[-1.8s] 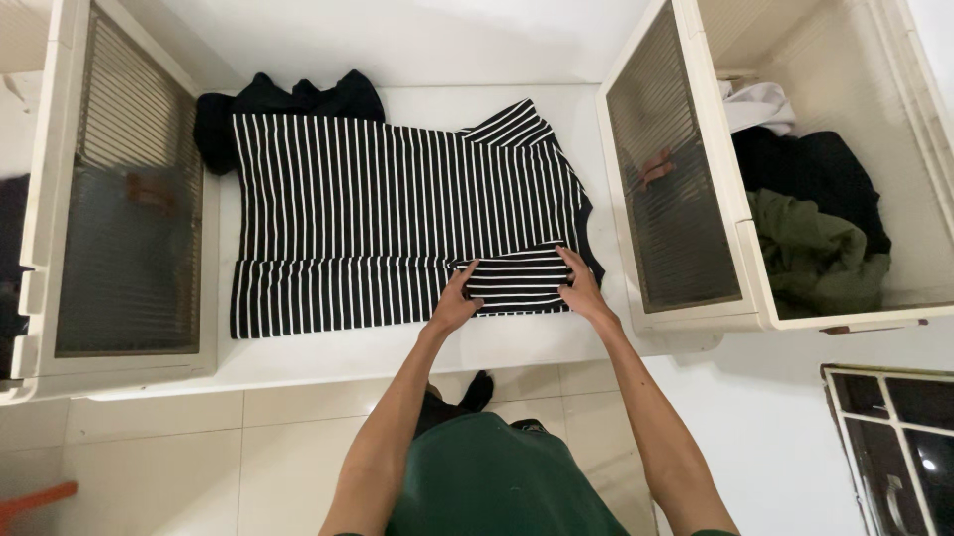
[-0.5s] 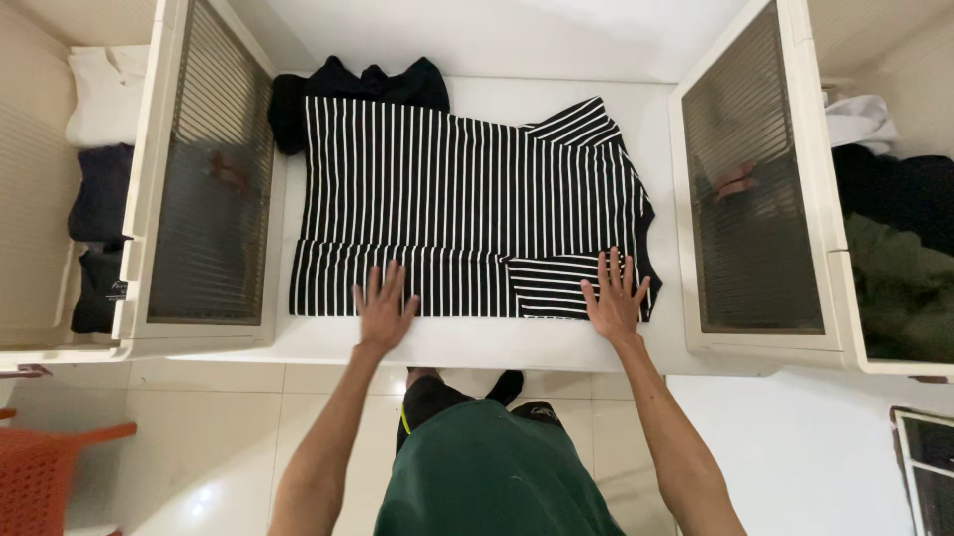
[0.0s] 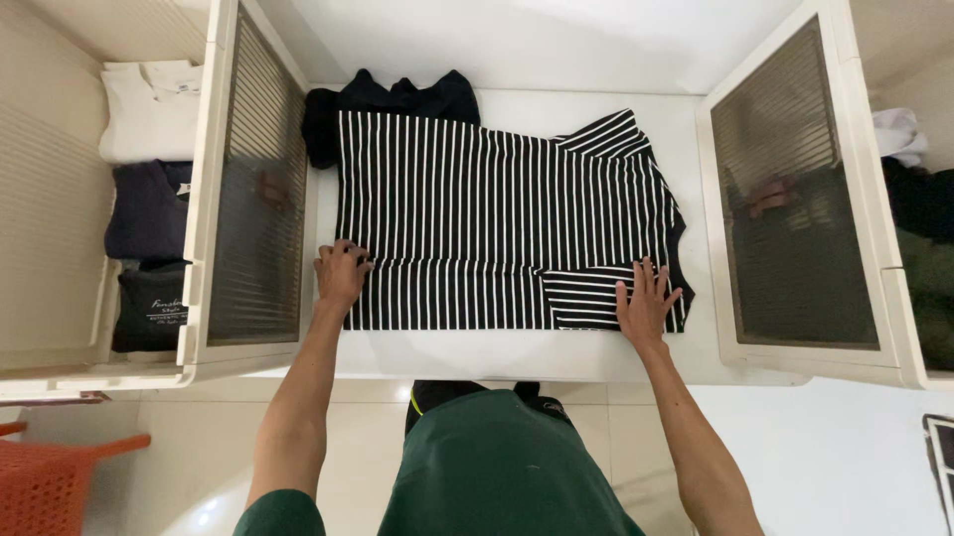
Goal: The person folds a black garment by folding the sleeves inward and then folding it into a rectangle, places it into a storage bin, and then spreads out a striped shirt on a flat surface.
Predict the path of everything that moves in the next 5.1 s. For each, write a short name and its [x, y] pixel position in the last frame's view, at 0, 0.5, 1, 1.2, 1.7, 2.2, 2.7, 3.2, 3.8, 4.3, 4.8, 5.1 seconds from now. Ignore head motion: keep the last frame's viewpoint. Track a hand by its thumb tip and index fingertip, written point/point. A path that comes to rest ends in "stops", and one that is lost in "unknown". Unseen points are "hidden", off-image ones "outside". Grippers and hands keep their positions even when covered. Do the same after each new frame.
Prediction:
black and white striped shirt: [504, 228] [504, 228] [497, 232] [503, 237] [517, 270] [514, 275] [512, 271] [508, 262] [505, 267] [507, 281] [510, 303] [516, 302]
left hand: [365, 263]/[364, 257] [391, 264]/[381, 251] [415, 298]/[387, 270] [415, 310]/[384, 283] [424, 337]/[391, 312] [423, 327]/[388, 302] [420, 281]/[404, 262] [409, 220]/[412, 187] [386, 194]/[390, 157] [372, 242]/[375, 231] [368, 266]/[366, 247] [382, 291]/[370, 269]
right hand: [620, 284]/[638, 264] [619, 285]/[641, 263] [617, 302]/[642, 273] [622, 307]/[646, 279] [640, 331]/[657, 309] [621, 306]/[643, 278] [637, 259]/[641, 252] [625, 181]/[615, 155] [615, 203]/[616, 193] [612, 250]/[627, 232] [631, 248]/[626, 243] [658, 270]/[661, 263]

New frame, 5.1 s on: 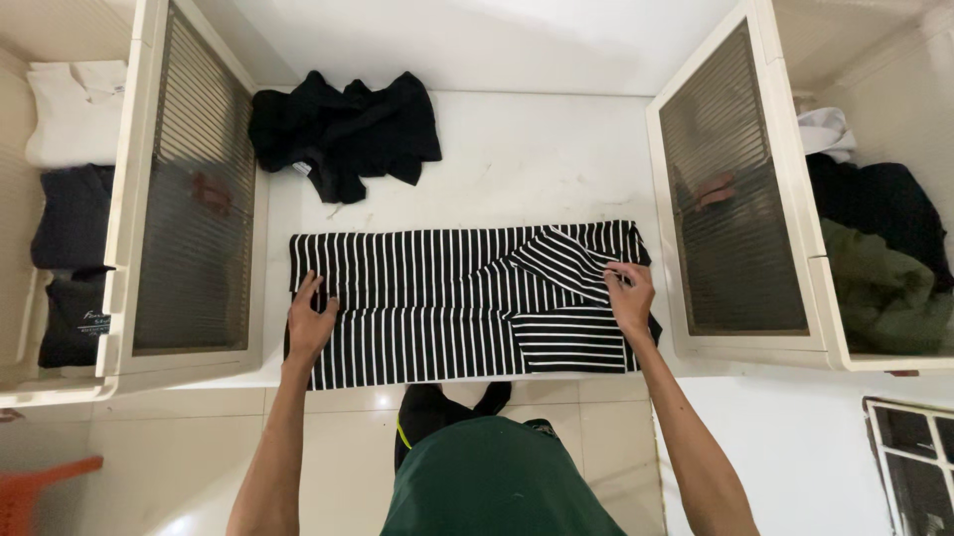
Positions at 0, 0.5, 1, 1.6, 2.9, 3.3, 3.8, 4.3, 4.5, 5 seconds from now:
left hand: [331, 299]/[319, 276] [336, 306]/[321, 279] [306, 275]/[282, 270] [302, 272]/[281, 266] [301, 277]/[313, 231] [296, 284]/[309, 237] [435, 274]/[431, 242] [346, 266]/[330, 241] [383, 268]/[364, 236] [419, 260]/[412, 231]
right hand: [607, 270]/[609, 263] [601, 304]/[588, 291] [619, 266]/[633, 262] [617, 265]/[620, 253] [621, 270]/[627, 226] [615, 265]/[626, 222] [499, 265]/[502, 241] [595, 260]/[609, 239] [572, 260]/[590, 239] [511, 264]/[519, 242]

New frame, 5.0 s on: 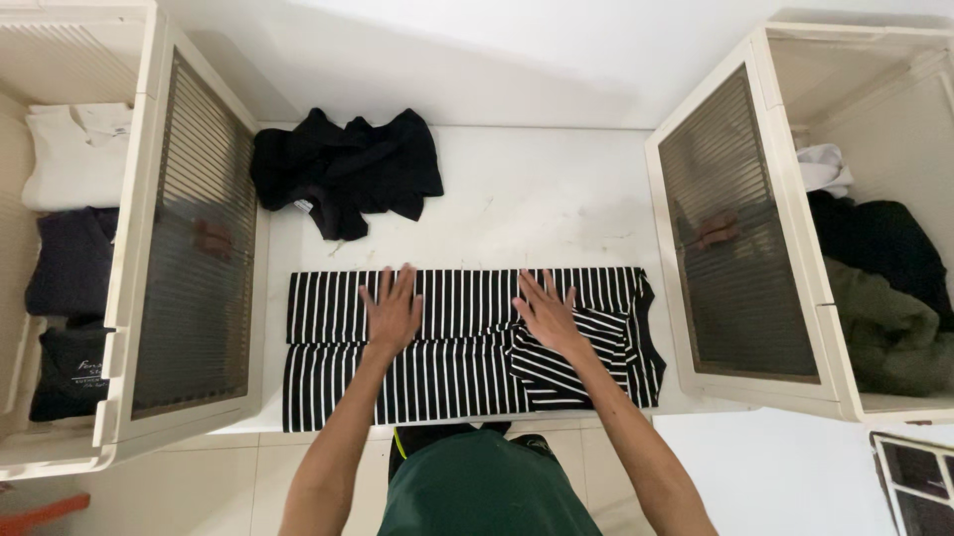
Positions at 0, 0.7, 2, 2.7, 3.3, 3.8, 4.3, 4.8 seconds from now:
left hand: [420, 297]/[413, 266] [466, 313]/[454, 277] [412, 353]/[385, 325] [447, 352]/[435, 331] [500, 377]/[513, 351] [508, 369]/[511, 353] [510, 360]/[509, 348] [513, 277]/[493, 268]
right hand: [514, 300]/[521, 276] [554, 305]/[560, 278] [585, 344]/[599, 316] [568, 345]/[574, 320] [552, 390]/[549, 368] [572, 355]/[570, 347] [576, 374]/[583, 358] [595, 277]/[600, 263]

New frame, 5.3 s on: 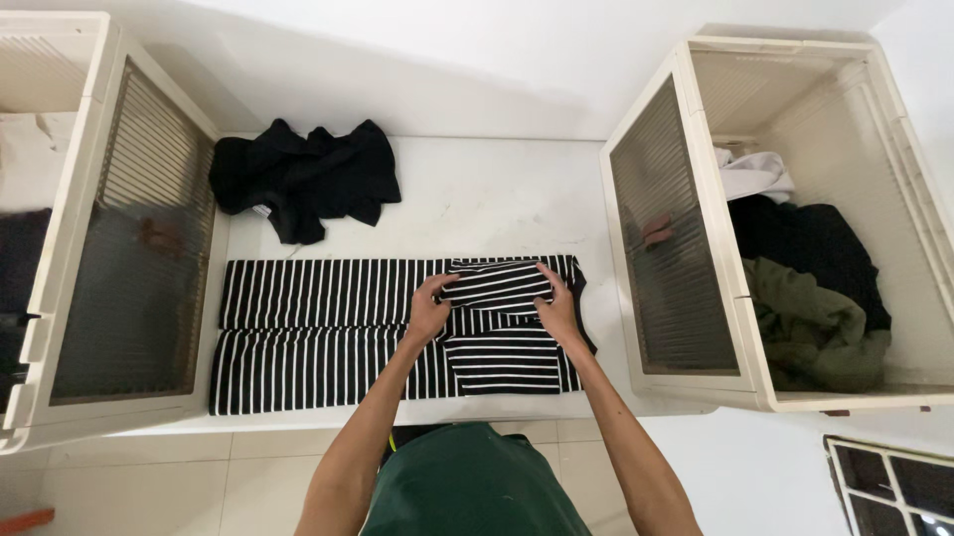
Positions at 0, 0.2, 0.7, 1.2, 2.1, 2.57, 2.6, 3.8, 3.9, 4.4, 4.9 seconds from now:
left hand: [443, 305]/[456, 277] [441, 311]/[460, 274] [436, 311]/[452, 276] [440, 308]/[452, 270] [442, 356]/[435, 316] [434, 360]/[428, 323] [433, 361]/[426, 324] [367, 332]/[348, 303] [403, 337]/[390, 306] [306, 338]/[281, 314] [264, 359]/[229, 346]
right hand: [539, 302]/[537, 265] [535, 304]/[531, 268] [534, 308]/[534, 271] [533, 310]/[536, 274] [469, 334]/[475, 304] [508, 347]/[525, 315] [509, 347]/[524, 315] [525, 321]/[545, 297] [490, 317]/[506, 287] [544, 319]/[557, 292] [548, 322]/[565, 295]

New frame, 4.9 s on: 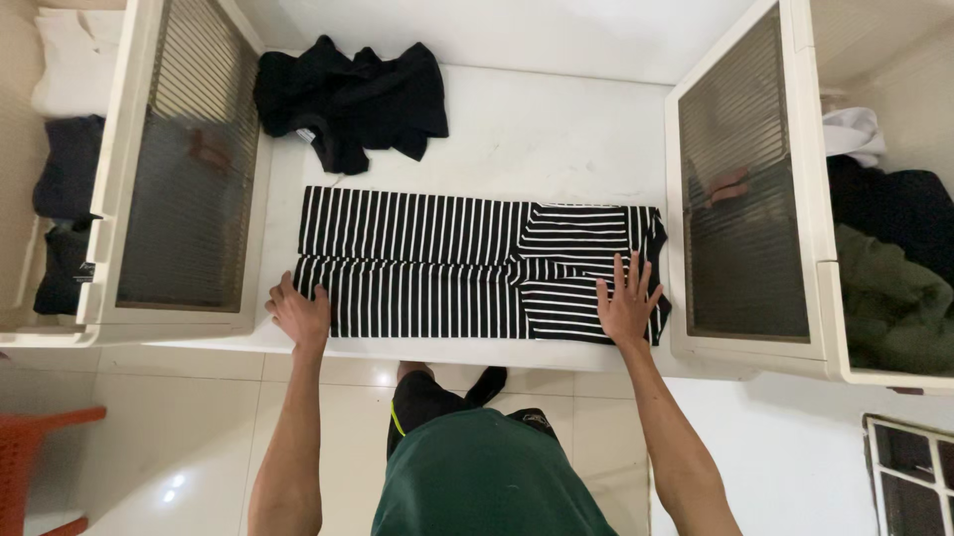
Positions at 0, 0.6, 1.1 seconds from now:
left hand: [318, 290]/[286, 275] [318, 286]/[304, 249] [308, 277]/[307, 246]

